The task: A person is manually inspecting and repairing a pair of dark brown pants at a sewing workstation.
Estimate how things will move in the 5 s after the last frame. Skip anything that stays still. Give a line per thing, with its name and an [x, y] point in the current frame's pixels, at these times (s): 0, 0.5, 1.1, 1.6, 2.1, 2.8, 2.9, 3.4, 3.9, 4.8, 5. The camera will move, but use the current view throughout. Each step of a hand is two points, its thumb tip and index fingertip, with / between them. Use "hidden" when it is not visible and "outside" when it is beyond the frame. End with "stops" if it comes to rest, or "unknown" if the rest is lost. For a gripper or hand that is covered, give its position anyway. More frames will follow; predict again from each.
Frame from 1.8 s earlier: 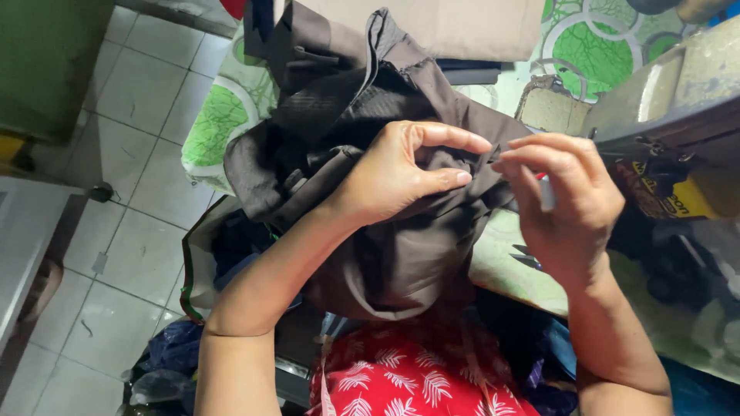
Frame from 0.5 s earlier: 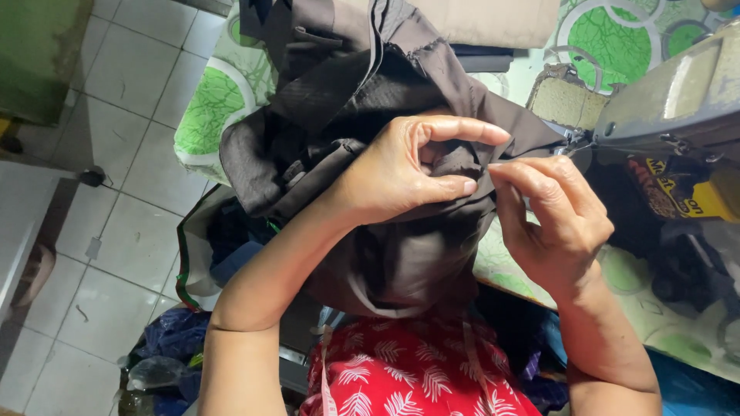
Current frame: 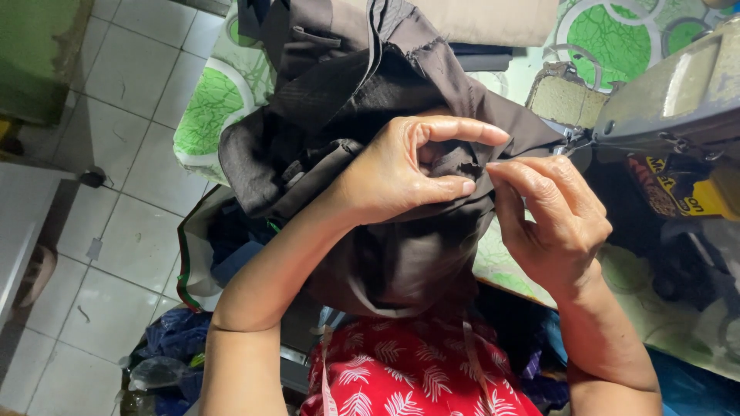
small razor blade: hidden hidden [489, 102] [496, 116] [524, 125] [478, 147] [478, 146] [495, 143] [485, 141] [483, 139] [489, 122]
left hand: [472, 185]/[503, 142] [466, 175]/[500, 126] [458, 155]/[501, 99] [462, 151]/[494, 126] [472, 155]/[498, 123] [470, 160]/[506, 129] [471, 162]/[507, 129] [474, 165]/[514, 116] [472, 160]/[517, 117] [471, 161]/[524, 90] [467, 160]/[512, 84]
right hand: [499, 168]/[495, 169] [548, 154]/[530, 150] [494, 119]/[503, 119] [498, 135]/[509, 129] [534, 129]/[550, 120] [507, 152]/[497, 152] [506, 153]/[496, 151] [517, 148]/[512, 149] [506, 145]/[501, 147] [506, 143]/[500, 144] [526, 134]/[521, 131]

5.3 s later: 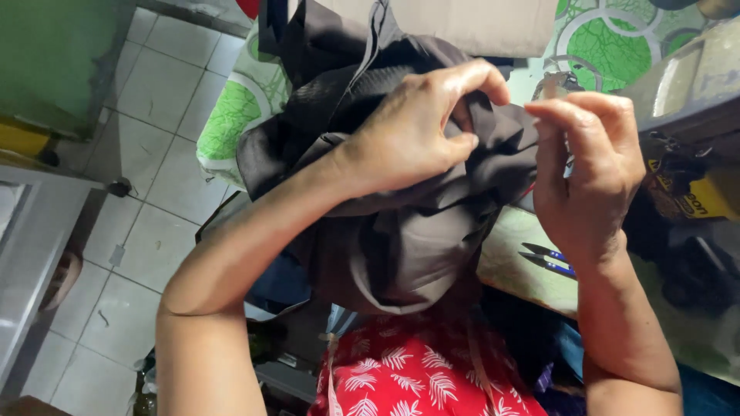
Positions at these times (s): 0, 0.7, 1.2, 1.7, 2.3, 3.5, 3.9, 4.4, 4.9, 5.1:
dark brown pants: [391, 196] [397, 175] [398, 174] [395, 181] [393, 180] [394, 179] [396, 178] [406, 183] stops
small razor blade: [491, 104] [507, 64] [520, 96] [483, 125] [494, 121] [480, 122] [490, 105] [501, 86] [502, 96] [505, 85]
left hand: [468, 139]/[502, 107] [443, 114]/[480, 105] [470, 122]/[499, 89] [475, 135]/[509, 102] [469, 140]/[513, 90] [467, 137]/[517, 92] [463, 140]/[506, 83] [461, 109]/[489, 80] [468, 122]/[480, 87] [480, 141]/[486, 93]
right hand: [549, 117]/[531, 107] [494, 93]/[506, 77] [522, 104]/[541, 98] [510, 125]/[502, 128] [520, 122]/[508, 125] [507, 120]/[498, 126] [535, 105]/[530, 100] [502, 101]/[517, 92] [504, 119]/[510, 115] [504, 119]/[504, 111]

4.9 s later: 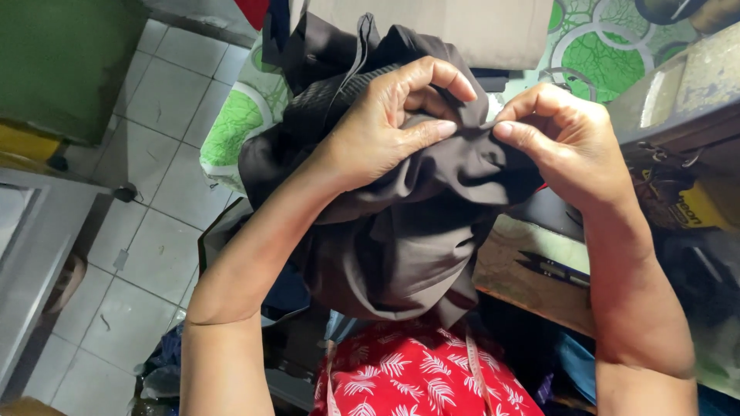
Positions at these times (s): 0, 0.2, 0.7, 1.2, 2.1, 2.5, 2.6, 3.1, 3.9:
dark brown pants: [395, 191] [397, 192] [396, 202] [391, 198] [380, 206] [381, 207] [381, 207] [382, 207] [376, 197]
small razor blade: [493, 107] [494, 97] [514, 85] [488, 149] [473, 163] [474, 165] hidden hidden hidden
left hand: [457, 133]/[468, 100] [470, 151]/[474, 106] [453, 183]/[480, 145] [468, 171]/[489, 142] [470, 176]/[497, 146] [469, 180]/[500, 141] [468, 183]/[501, 138] [465, 183]/[505, 138] [377, 136]/[399, 121]
right hand: [495, 130]/[500, 126] [494, 130]/[494, 122] [527, 99]/[527, 92] [510, 146]/[511, 134] [499, 164]/[489, 165] [500, 168]/[489, 166] [505, 163]/[496, 164] [500, 163]/[491, 167] [557, 138]/[531, 137]

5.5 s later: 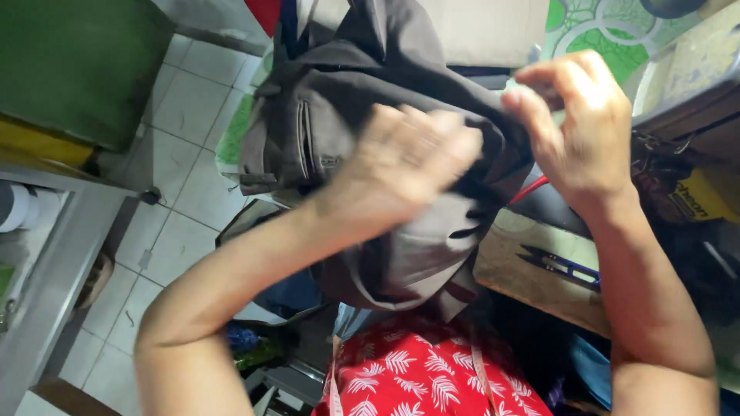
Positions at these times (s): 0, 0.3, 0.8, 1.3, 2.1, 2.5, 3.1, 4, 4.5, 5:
dark brown pants: [393, 162] [404, 159] [387, 165] [384, 155] [380, 164] [378, 162] [387, 167] [374, 165] [368, 171] [394, 174]
small razor blade: hidden hidden hidden [495, 56] [501, 55] [502, 50] [505, 39] hidden hidden [597, 201]
left hand: [416, 125]/[438, 112] [445, 146]/[445, 156] [332, 211]/[344, 205] [407, 218]/[424, 223] [435, 249]/[427, 245] [428, 269]/[426, 248] [382, 101]/[369, 90] [348, 117]/[349, 116] [326, 96]/[265, 101] [373, 118]/[385, 135]
right hand: [507, 94]/[521, 84] [526, 118]/[530, 113] [498, 72]/[498, 69] [506, 75]/[511, 75] [495, 78]/[507, 74] [493, 96]/[500, 83] [488, 69]/[497, 63] [501, 127]/[499, 128] [521, 158]/[514, 154] [614, 215]/[611, 196]

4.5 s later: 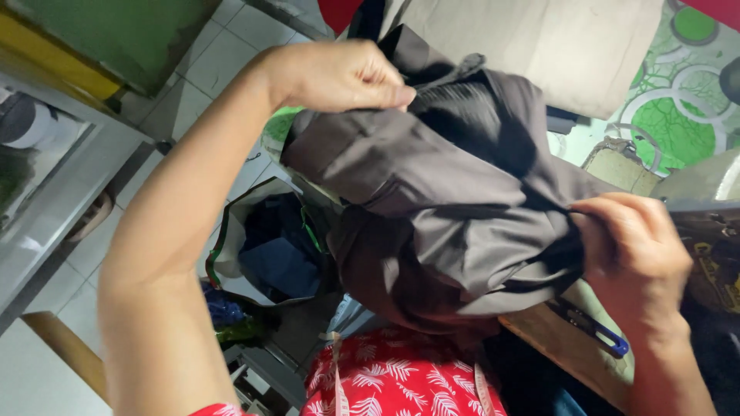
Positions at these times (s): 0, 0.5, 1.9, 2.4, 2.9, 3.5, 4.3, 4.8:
dark brown pants: [445, 191] [472, 200] [455, 236] [454, 268] [446, 239] [446, 297] [433, 289] [446, 332]
left hand: [416, 103]/[357, 93] [460, 137]/[462, 156] [452, 192]/[472, 187] [577, 200]/[591, 150] unknown
right hand: [590, 212]/[584, 206] [656, 288]/[658, 268] [505, 251]/[514, 219] [576, 275]/[573, 247] [637, 261]/[619, 234] [579, 383]/[582, 347] [609, 210]/[611, 208] [683, 257]/[687, 231]

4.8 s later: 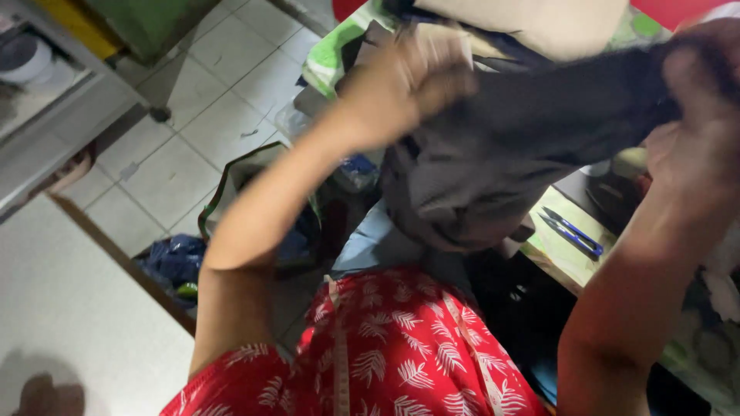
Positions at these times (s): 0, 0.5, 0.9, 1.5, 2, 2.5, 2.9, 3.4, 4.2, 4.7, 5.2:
dark brown pants: [497, 139] [246, 190] [306, 209] [401, 217] [440, 255] [425, 238] [440, 248] [450, 248] [454, 245] [456, 240] [451, 237]
left hand: [470, 80]/[454, 81] [283, 47]/[298, 48] [287, 48]/[327, 56] [393, 165]/[410, 158] [493, 224]/[494, 213] [411, 186]/[422, 186] [443, 210]/[450, 204] [449, 193]/[452, 201] [423, 212]/[432, 201] [429, 206]/[438, 188] [434, 212]/[439, 195]

